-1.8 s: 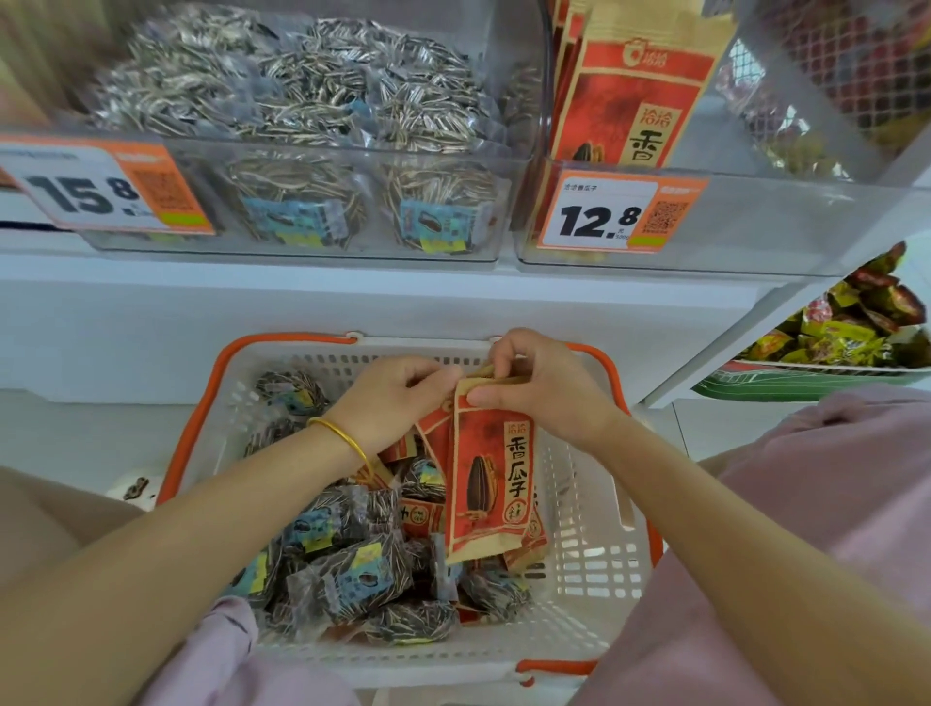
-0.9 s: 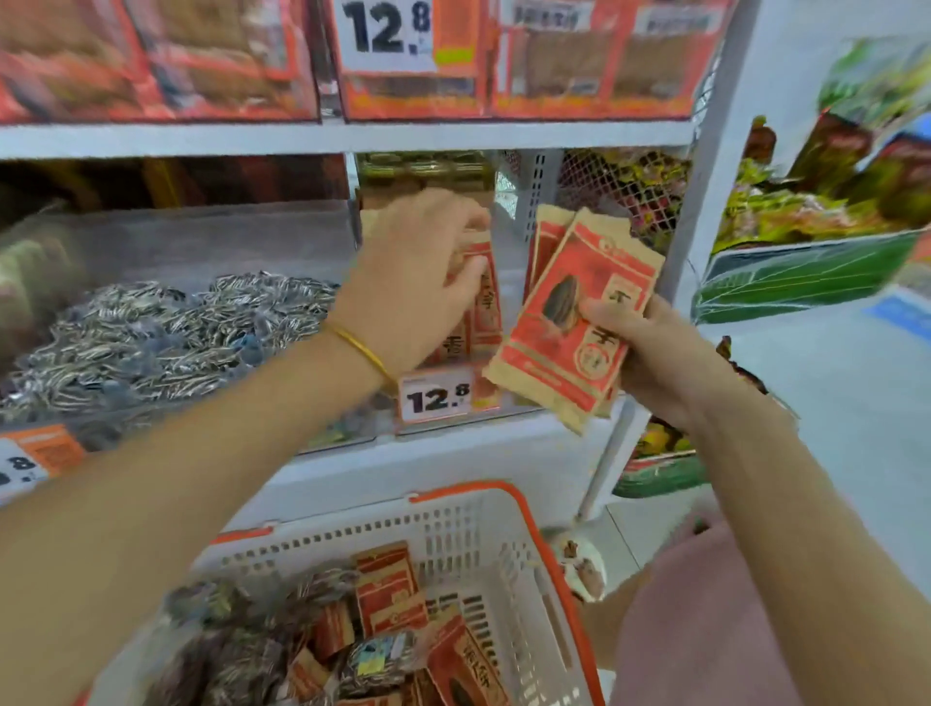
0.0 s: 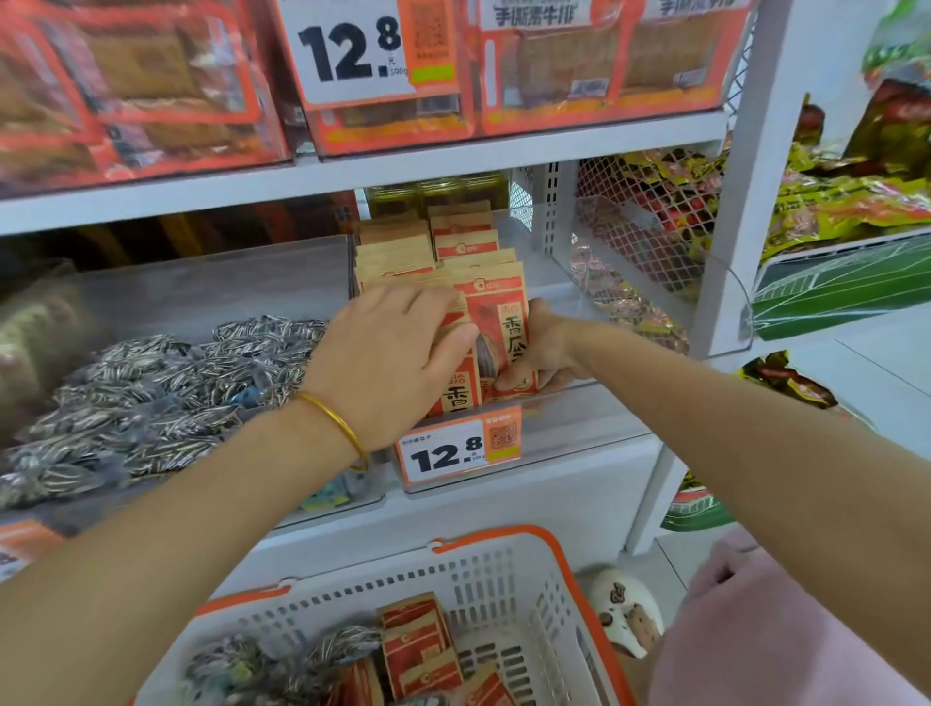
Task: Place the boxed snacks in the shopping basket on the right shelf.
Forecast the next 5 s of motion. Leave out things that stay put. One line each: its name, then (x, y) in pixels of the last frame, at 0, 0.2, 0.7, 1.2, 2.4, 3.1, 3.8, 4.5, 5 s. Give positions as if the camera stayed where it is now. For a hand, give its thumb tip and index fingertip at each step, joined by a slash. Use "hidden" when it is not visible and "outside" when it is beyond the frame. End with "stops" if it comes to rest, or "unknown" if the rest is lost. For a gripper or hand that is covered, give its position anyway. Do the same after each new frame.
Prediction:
red sunflower seed packets: (496, 328) (490, 303) (493, 311) (483, 334) (483, 334) (483, 334) (483, 334) (483, 334) hidden
red sunflower seed packets: (425, 662) (425, 662) (425, 662) (425, 662) (416, 675) (418, 673) (407, 653) (476, 568) (517, 303)
left hand: (475, 321)/(458, 291) (475, 321)/(460, 290) (467, 320)/(458, 288) (379, 486)/(401, 455) (306, 675)/(326, 673) (313, 681)/(332, 682) (343, 665)/(335, 588) (446, 531)/(446, 488) (460, 341)/(446, 277)
right hand: (494, 386)/(510, 329) (485, 353)/(505, 298) (484, 372)/(501, 328) (510, 376)/(520, 341) (438, 658)/(437, 656) (438, 657)/(436, 643) (407, 601)/(409, 597) (448, 628)/(455, 507) (512, 354)/(529, 281)

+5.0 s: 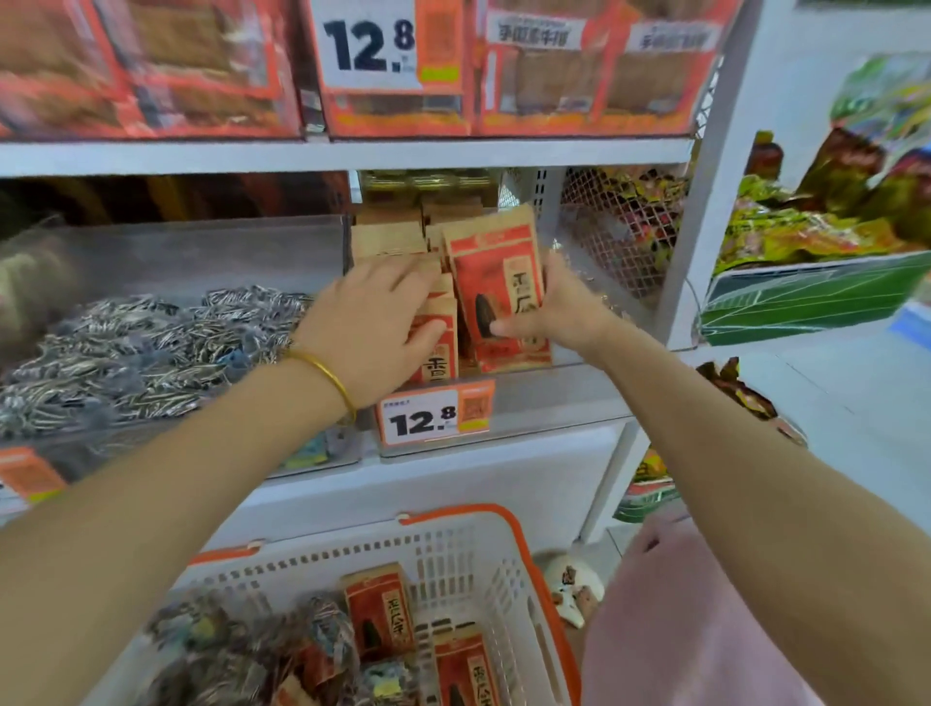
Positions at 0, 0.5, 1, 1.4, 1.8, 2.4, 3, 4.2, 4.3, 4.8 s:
red sunflower seed packets: (498, 291) (489, 319) (491, 332) (491, 332) hidden hidden hidden hidden hidden hidden
red sunflower seed packets: (380, 611) (380, 611) (380, 611) (380, 611) (373, 622) (454, 704) (438, 684) (511, 271) (503, 268) (499, 324)
left hand: (444, 316)/(436, 259) (448, 313)/(442, 259) (368, 417)/(379, 380) (281, 623)/(292, 617) (290, 618)/(302, 607) (309, 628)/(328, 609) (313, 639)/(330, 617) (504, 257)/(478, 183) (496, 258)/(467, 167) (469, 247)/(455, 241)
right hand: (490, 337)/(510, 272) (467, 371)/(484, 323) (491, 356)/(524, 324) (382, 593)/(391, 572) (375, 605)/(379, 593) outside/(466, 663) (417, 699)/(449, 645) (495, 297)/(520, 251) (491, 294)/(518, 252) (508, 288)/(520, 259)

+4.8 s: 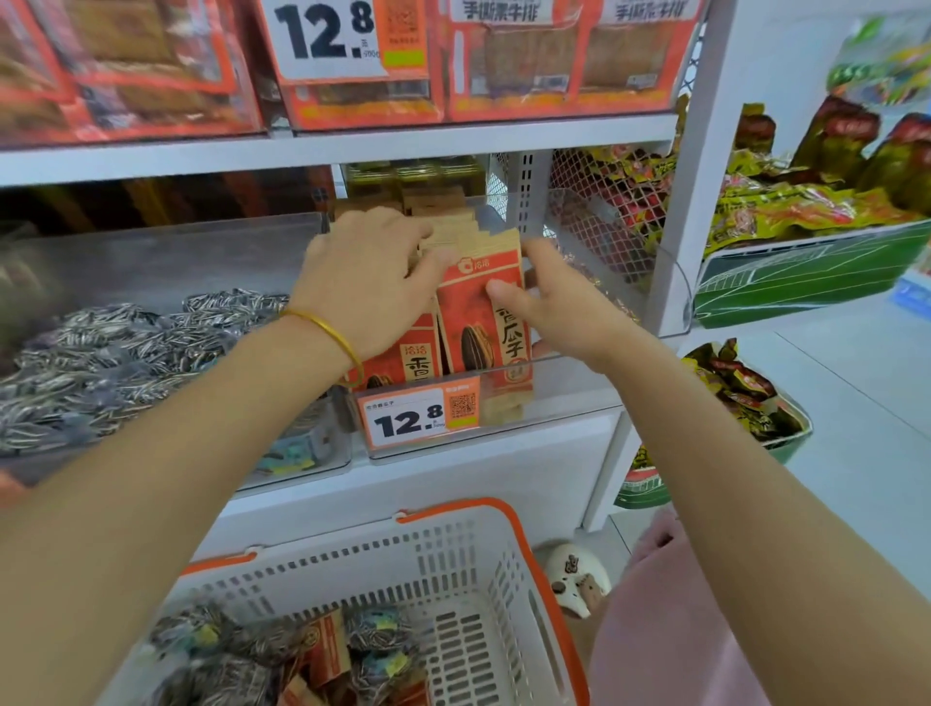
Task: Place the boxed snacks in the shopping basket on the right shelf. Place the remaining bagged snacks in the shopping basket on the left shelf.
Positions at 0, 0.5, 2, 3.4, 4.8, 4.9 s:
red sunflower seed packets: (484, 317) (484, 336) stops
clear bags of sunflower seeds: (380, 649) (380, 649) (380, 649) (345, 688) (200, 605) (198, 597)
left hand: (443, 240)/(432, 235) (398, 283)/(397, 258) (182, 629)/(211, 616) (214, 642)/(228, 630) (116, 641)/(173, 596) (120, 643)/(176, 597)
right hand: (490, 281)/(502, 250) (483, 281)/(501, 193) (343, 584)/(334, 570) outside/(366, 679) (248, 585)/(256, 563) (243, 590)/(253, 555)

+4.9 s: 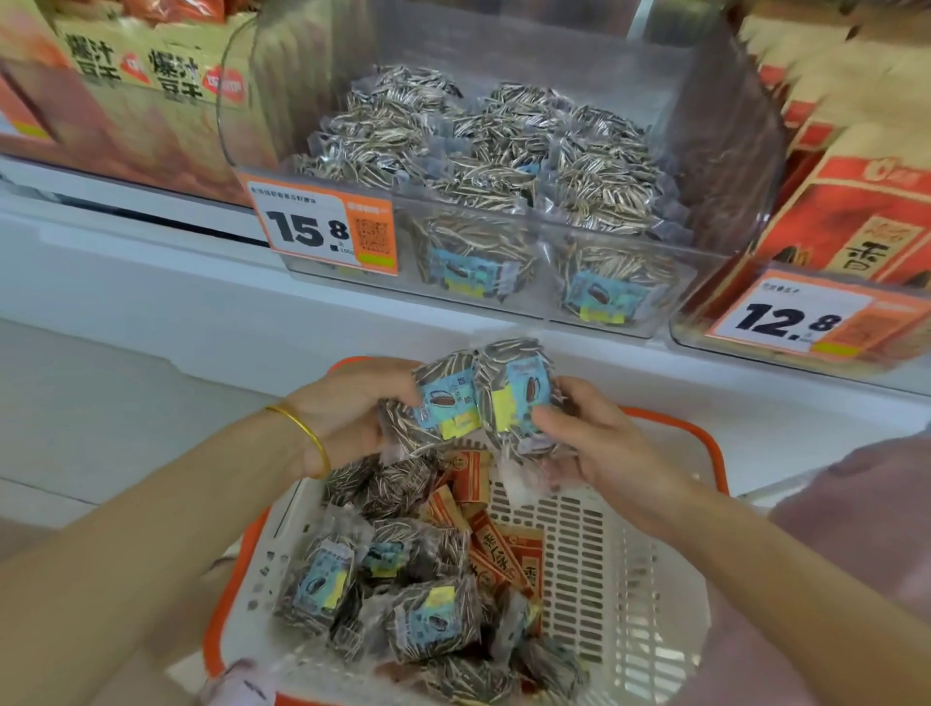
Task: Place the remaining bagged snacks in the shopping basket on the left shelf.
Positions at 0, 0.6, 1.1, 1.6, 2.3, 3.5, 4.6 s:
clear bags of sunflower seeds: (484, 400) (472, 413) outside outside outside (375, 22) (375, 22)
left hand: (426, 408)/(453, 389) (434, 349)/(445, 361) (365, 59)/(373, 86) (389, 149)/(383, 189) (381, 141)/(382, 186) (368, 135)/(379, 149) (310, 406)/(312, 390)
right hand: (528, 413)/(524, 384) (501, 458)/(492, 367) (462, 49)/(441, 26) (363, 12)/outside outside (370, 12)/outside (393, 383)/(393, 395)

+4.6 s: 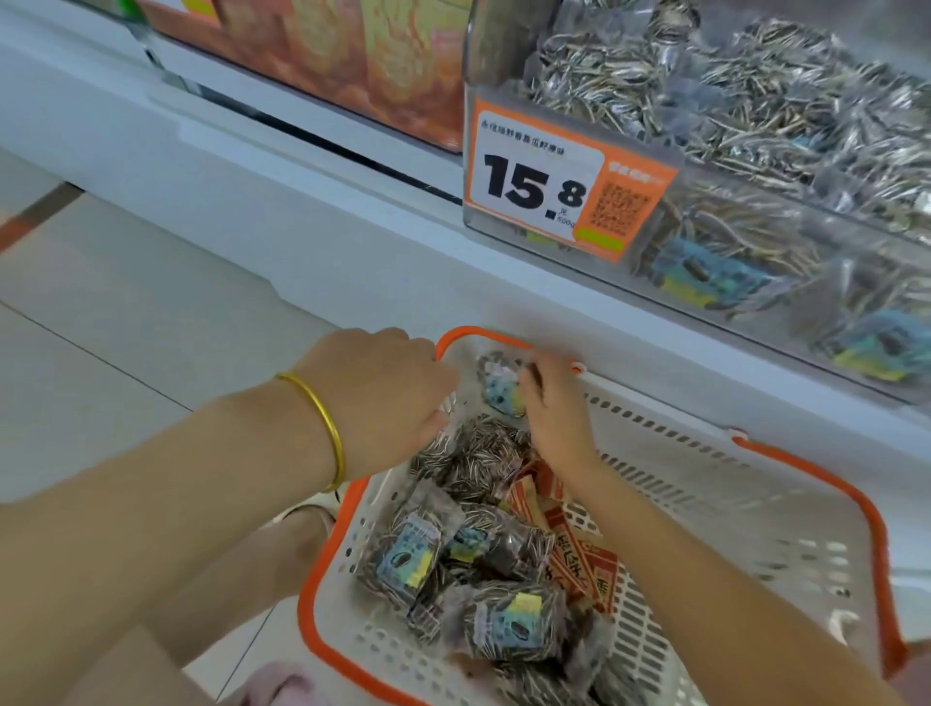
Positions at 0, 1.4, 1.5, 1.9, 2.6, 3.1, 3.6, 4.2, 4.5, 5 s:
clear bags of sunflower seeds: (500, 384) (724, 495) (718, 486) (678, 466) (716, 450) outside outside outside outside outside
left hand: (466, 395)/(459, 371) (569, 447)/(557, 389) (580, 446)/(572, 363) (635, 408)/(606, 352) (727, 445)/(704, 354) outside (636, 160)/(617, 116) (623, 182)/(617, 125) (624, 181)/(614, 129) (455, 400)/(469, 356)
right hand: (519, 368)/(515, 380) (760, 425)/(733, 436) (761, 439)/(767, 447) (727, 459)/(754, 459) (768, 501)/(731, 446) (897, 453)/(925, 127) outside outside outside (538, 427)/(525, 414)

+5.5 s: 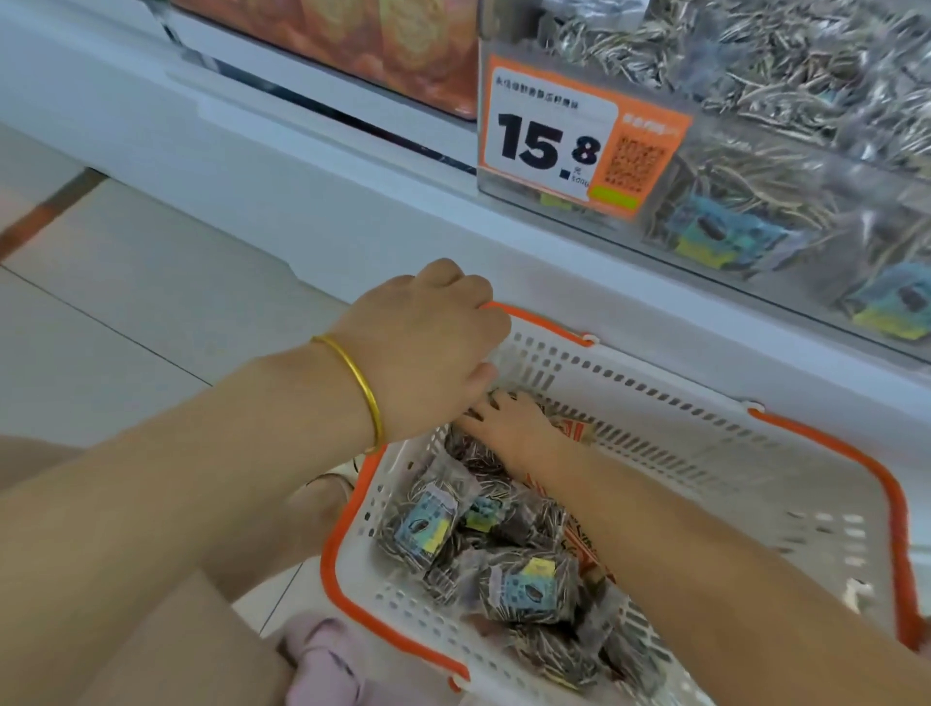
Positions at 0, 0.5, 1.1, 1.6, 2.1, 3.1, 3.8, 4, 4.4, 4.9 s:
clear bags of sunflower seeds: (480, 441) (499, 426) (646, 448) (651, 421) (651, 438) (640, 431) (824, 26) outside outside outside
left hand: (501, 356)/(500, 322) (504, 348)/(504, 314) (631, 349)/(651, 327) (616, 324)/(597, 334) (624, 349)/(649, 335) (595, 378)/(653, 347) (873, 187)/outside outside (556, 2)/outside (549, 18)/outside
right hand: (508, 451)/(450, 403) (528, 467)/(501, 390) (743, 516)/(603, 456) (773, 478)/(830, 411) (728, 457)/(728, 433) (702, 500)/(690, 428) outside outside outside outside

